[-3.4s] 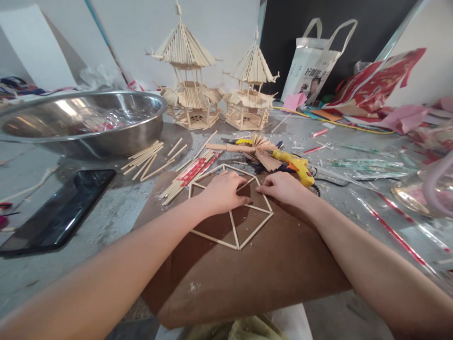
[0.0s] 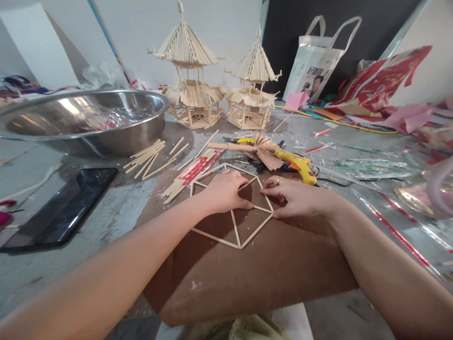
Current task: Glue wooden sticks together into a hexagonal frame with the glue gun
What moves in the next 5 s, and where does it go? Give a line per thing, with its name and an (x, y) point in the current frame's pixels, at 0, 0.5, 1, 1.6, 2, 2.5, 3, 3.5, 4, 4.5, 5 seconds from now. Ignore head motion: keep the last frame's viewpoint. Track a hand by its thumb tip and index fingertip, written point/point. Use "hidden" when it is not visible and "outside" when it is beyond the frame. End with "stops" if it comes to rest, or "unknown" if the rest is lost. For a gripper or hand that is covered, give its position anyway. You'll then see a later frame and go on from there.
left hand: (254, 209)/(246, 189) (254, 209)/(247, 188) (234, 195)/(234, 190) (239, 206)/(241, 194) (240, 204)/(240, 196) stops

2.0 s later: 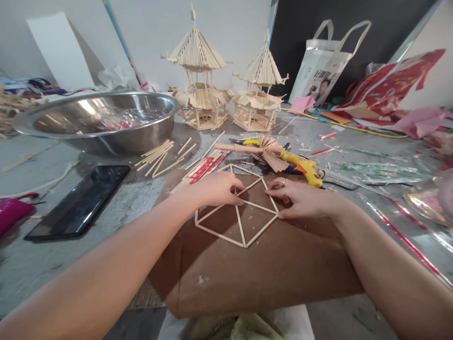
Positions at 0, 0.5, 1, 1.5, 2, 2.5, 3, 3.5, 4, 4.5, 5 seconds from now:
left hand: (244, 204)/(245, 196) (245, 204)/(243, 197) (244, 204)/(241, 200) (243, 205)/(241, 199) (243, 205)/(242, 198) (244, 205)/(241, 199) (244, 205)/(242, 198) (244, 205)/(243, 197) (244, 205)/(242, 197) (244, 205)/(243, 197) (233, 183)/(233, 178)

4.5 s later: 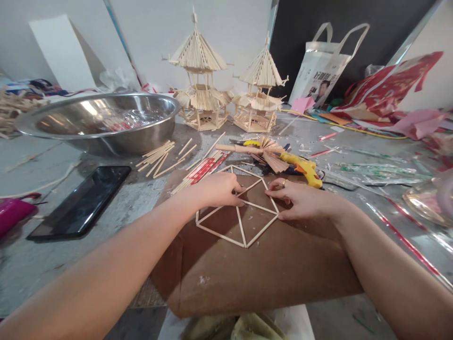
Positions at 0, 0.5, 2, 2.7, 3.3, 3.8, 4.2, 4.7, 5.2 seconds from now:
left hand: (245, 206)/(243, 198) (234, 184)/(234, 179) (211, 186)/(219, 186) (208, 183)/(217, 184) (207, 182)/(217, 180) (208, 183)/(216, 184) (207, 182)/(215, 185) (205, 177)/(208, 178) (208, 176)/(201, 177)
right hand: (279, 216)/(262, 196) (280, 217)/(262, 196) (280, 217)/(263, 197) (280, 217)/(263, 197) (281, 218)/(262, 197) (280, 217)/(263, 197) (279, 218)/(263, 196) (281, 204)/(266, 193) (266, 191)/(274, 195)

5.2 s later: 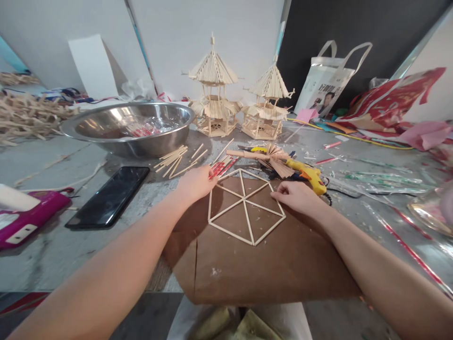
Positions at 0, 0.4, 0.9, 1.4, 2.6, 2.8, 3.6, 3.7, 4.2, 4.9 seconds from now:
left hand: (219, 178)/(211, 178) (218, 180)/(216, 182) (216, 180)/(215, 182) (229, 184)/(238, 185) (240, 202)/(248, 197) (241, 203)/(247, 198) (239, 203)/(247, 194) (240, 203)/(246, 194) (239, 203)/(245, 196) (241, 174)/(242, 171)
right hand: (272, 194)/(280, 198) (273, 194)/(278, 198) (273, 194)/(278, 199) (273, 190)/(271, 191) (249, 198)/(244, 200) stops

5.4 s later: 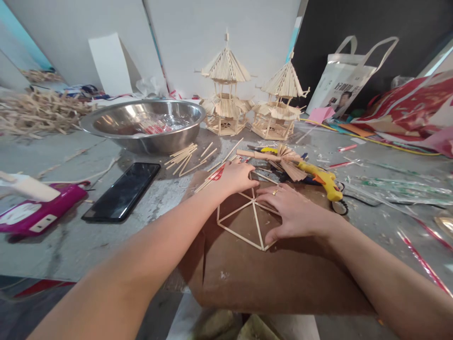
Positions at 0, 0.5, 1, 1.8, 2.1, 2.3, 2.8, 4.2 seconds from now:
yellow hot glue gun: (323, 176) (323, 176) (323, 176) (323, 176) (323, 176) (319, 173) (326, 158) (291, 178)
right hand: (267, 246)/(255, 206) (268, 254)/(255, 210) (268, 254)/(256, 212) (269, 247)/(258, 206) (319, 166)/(327, 172) (315, 176)/(332, 189) (321, 167)/(324, 167) (292, 197)/(291, 194)

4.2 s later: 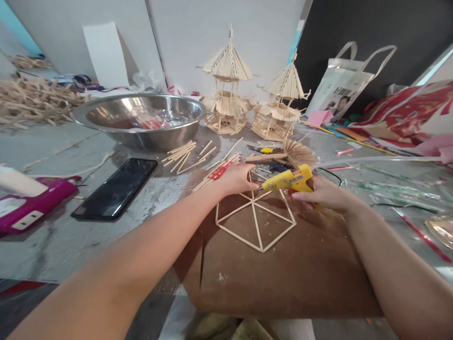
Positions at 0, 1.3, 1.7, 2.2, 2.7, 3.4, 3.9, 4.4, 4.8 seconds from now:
yellow hot glue gun: (292, 179) (320, 164) (308, 172) (290, 186) stops
right hand: (292, 198)/(291, 195) (314, 182)/(307, 177) (305, 190)/(302, 189) (286, 200)/(290, 203) (284, 199)/(283, 198) (285, 199)/(284, 197) (287, 199)/(284, 197) (287, 202)/(285, 201) (286, 199)/(286, 197)

